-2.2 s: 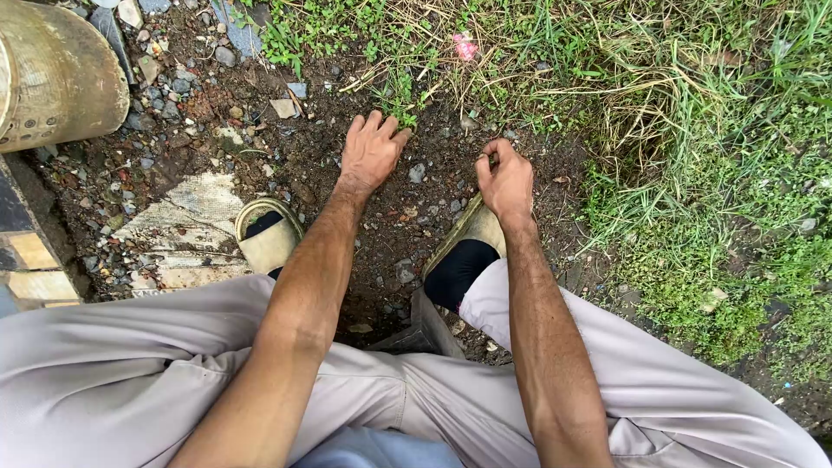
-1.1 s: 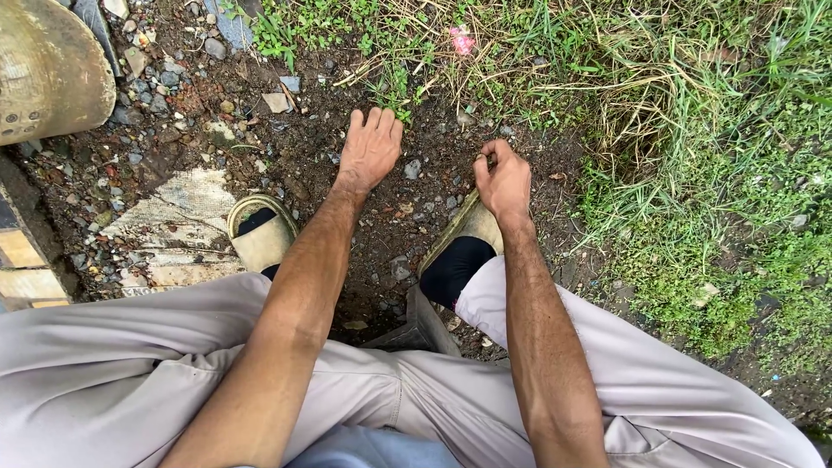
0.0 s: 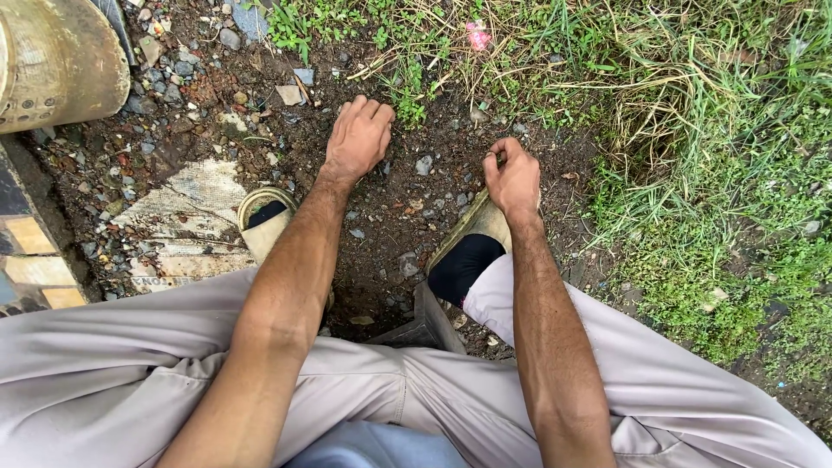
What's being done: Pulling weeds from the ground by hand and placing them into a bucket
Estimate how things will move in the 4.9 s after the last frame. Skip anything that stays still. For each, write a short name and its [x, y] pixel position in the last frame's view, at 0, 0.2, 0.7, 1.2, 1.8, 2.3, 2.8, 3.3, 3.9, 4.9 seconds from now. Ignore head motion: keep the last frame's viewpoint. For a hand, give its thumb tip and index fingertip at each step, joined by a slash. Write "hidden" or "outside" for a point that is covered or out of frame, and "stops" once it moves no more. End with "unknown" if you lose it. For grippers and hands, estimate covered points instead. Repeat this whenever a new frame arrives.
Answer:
left hand: [386, 128]/[387, 124] [403, 137]/[403, 132] [403, 129]/[404, 127] [339, 90]/[338, 89] outside outside [369, 140]/[370, 141] [412, 127]/[414, 119] [409, 121]/[409, 118] [394, 111]/[396, 110]
right hand: [491, 156]/[492, 155] [489, 159]/[488, 157] [488, 158]/[487, 156] [408, 107]/[408, 104] outside outside [485, 119]/[475, 112] [516, 145]/[513, 137] [486, 136]/[483, 128] [481, 142]/[478, 134]

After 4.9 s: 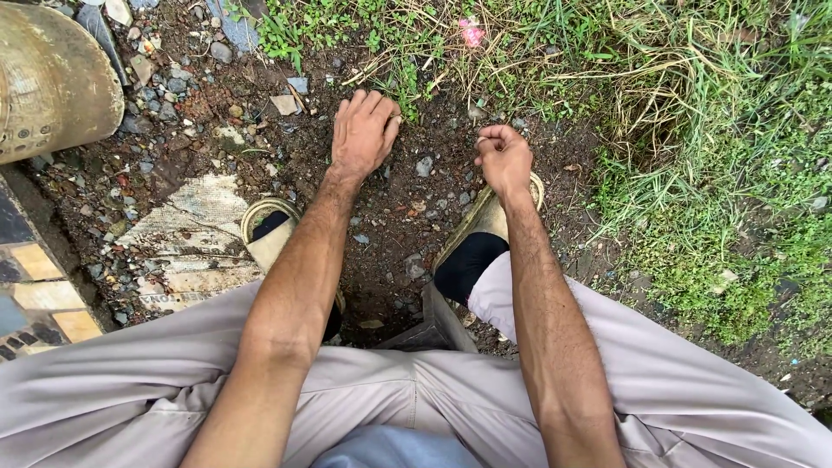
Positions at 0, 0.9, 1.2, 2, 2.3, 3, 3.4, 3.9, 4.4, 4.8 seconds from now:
small green weed sprigs: hidden hidden hidden hidden hidden hidden [394, 103] [170, 59] hidden hidden
left hand: [392, 117]/[393, 116] [401, 123]/[403, 120] [412, 124]/[402, 108] [422, 120]/[419, 118] [415, 122]/[410, 111] [412, 121]/[409, 112] [390, 105]/[389, 103] [168, 74]/[163, 70] outside [115, 151]/[128, 172]
right hand: [482, 143]/[478, 135] [482, 148]/[477, 141] [485, 145]/[480, 140] [486, 152]/[481, 146] [488, 153]/[483, 149] [493, 150]/[490, 145] [488, 150]/[485, 144] [432, 122]/[429, 115] [305, 97]/[295, 93] [174, 126]/[174, 118]

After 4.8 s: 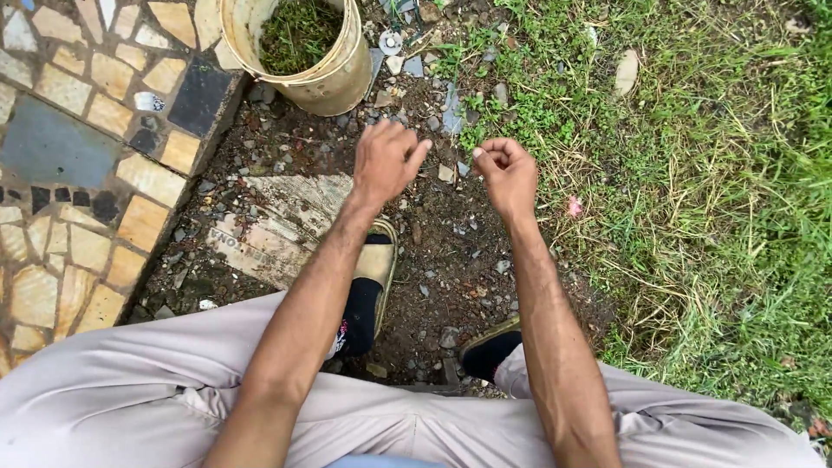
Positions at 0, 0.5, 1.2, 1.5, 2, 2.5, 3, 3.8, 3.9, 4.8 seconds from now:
left hand: [425, 141]/[413, 154] [527, 235]/[532, 236] [532, 246]/[525, 243] [523, 244]/[516, 241] [530, 234]/[524, 233] [530, 234]/[528, 233] [534, 225]/[528, 222] [530, 238]/[530, 238] [531, 238]/[529, 239] [522, 199]/[520, 194]
right hand: [479, 153]/[482, 149] [557, 238]/[555, 230] [564, 270]/[562, 264] [562, 270]/[559, 266] [560, 271]/[557, 267] [562, 274]/[559, 271] [562, 278]/[561, 275] [560, 280]/[557, 276] [561, 280]/[558, 277] [569, 263]/[568, 259]

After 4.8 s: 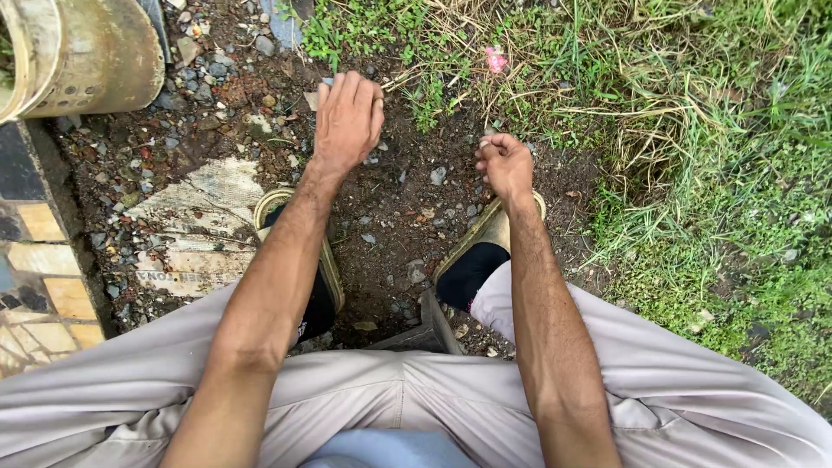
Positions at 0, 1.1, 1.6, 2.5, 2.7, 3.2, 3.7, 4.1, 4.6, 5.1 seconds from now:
left hand: [379, 101]/[374, 94] outside/[6, 115] [136, 114]/[134, 108] [429, 133]/[431, 120] [429, 123]/[432, 119] [416, 117]/[418, 113] [421, 116]/[417, 114] [417, 107]/[416, 108] [413, 104]/[414, 106] [293, 11]/[298, 18]
right hand: [484, 146]/[479, 142] [155, 95]/[145, 85] [134, 104]/[121, 94] [474, 129]/[472, 125] [475, 123]/[470, 118] [457, 110]/[455, 84] [452, 105]/[455, 103] [456, 107]/[464, 107] [472, 95]/[475, 102] [367, 23]/[365, 26]

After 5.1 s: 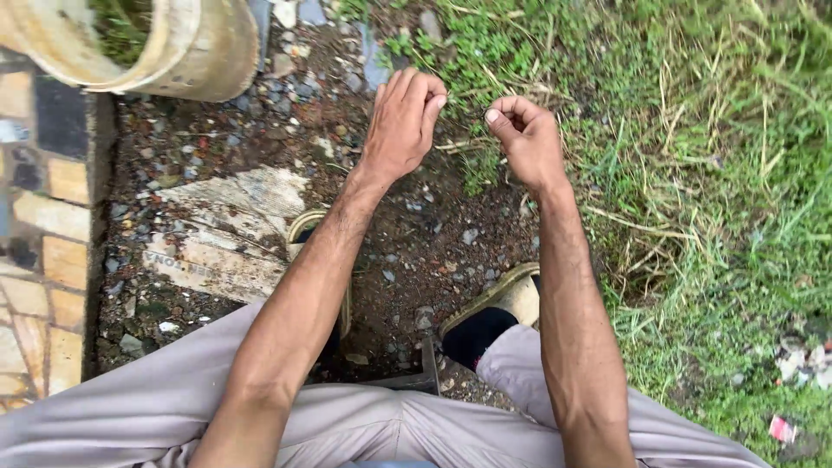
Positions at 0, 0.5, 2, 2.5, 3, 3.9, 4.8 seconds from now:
small weed tuft with roots: [495, 120] outside hidden hidden hidden hidden hidden
left hand: [440, 95]/[439, 99] outside [464, 195]/[477, 188] [475, 194]/[479, 193] [479, 189]/[479, 190] [465, 173]/[463, 170] [451, 177]/[447, 176]
right hand: [487, 116]/[486, 118] outside [498, 183]/[500, 184] [514, 184]/[515, 188] [519, 190]/[519, 194] [482, 203]/[483, 185] [472, 195]/[478, 194]

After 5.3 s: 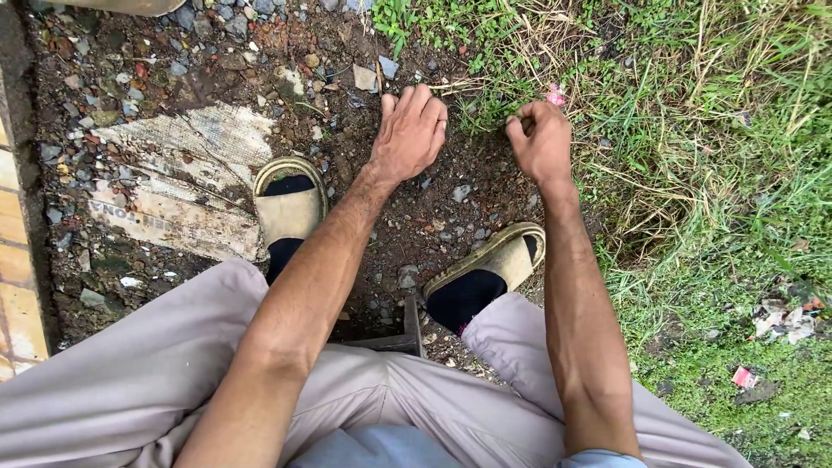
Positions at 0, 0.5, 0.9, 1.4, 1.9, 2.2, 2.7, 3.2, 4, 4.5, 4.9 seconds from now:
small weed tuft with roots: [512, 120] [316, 6] hidden hidden hidden hidden hidden hidden hidden hidden hidden
left hand: [441, 124]/[436, 125] outside outside [370, 50]/[343, 67] [457, 153]/[462, 152] [445, 147]/[447, 144] [444, 145]/[450, 138] [447, 141]/[449, 140] [459, 132]/[467, 123] [455, 134]/[456, 135] [449, 114]/[447, 110]
right hand: [511, 122]/[518, 124] [308, 4]/[320, 6] outside [399, 47]/[397, 50] [507, 138]/[501, 129] [498, 143]/[499, 140] [477, 148]/[473, 145] [478, 159]/[479, 151] [514, 152]/[509, 146] [506, 149]/[496, 148] [476, 139]/[482, 132]

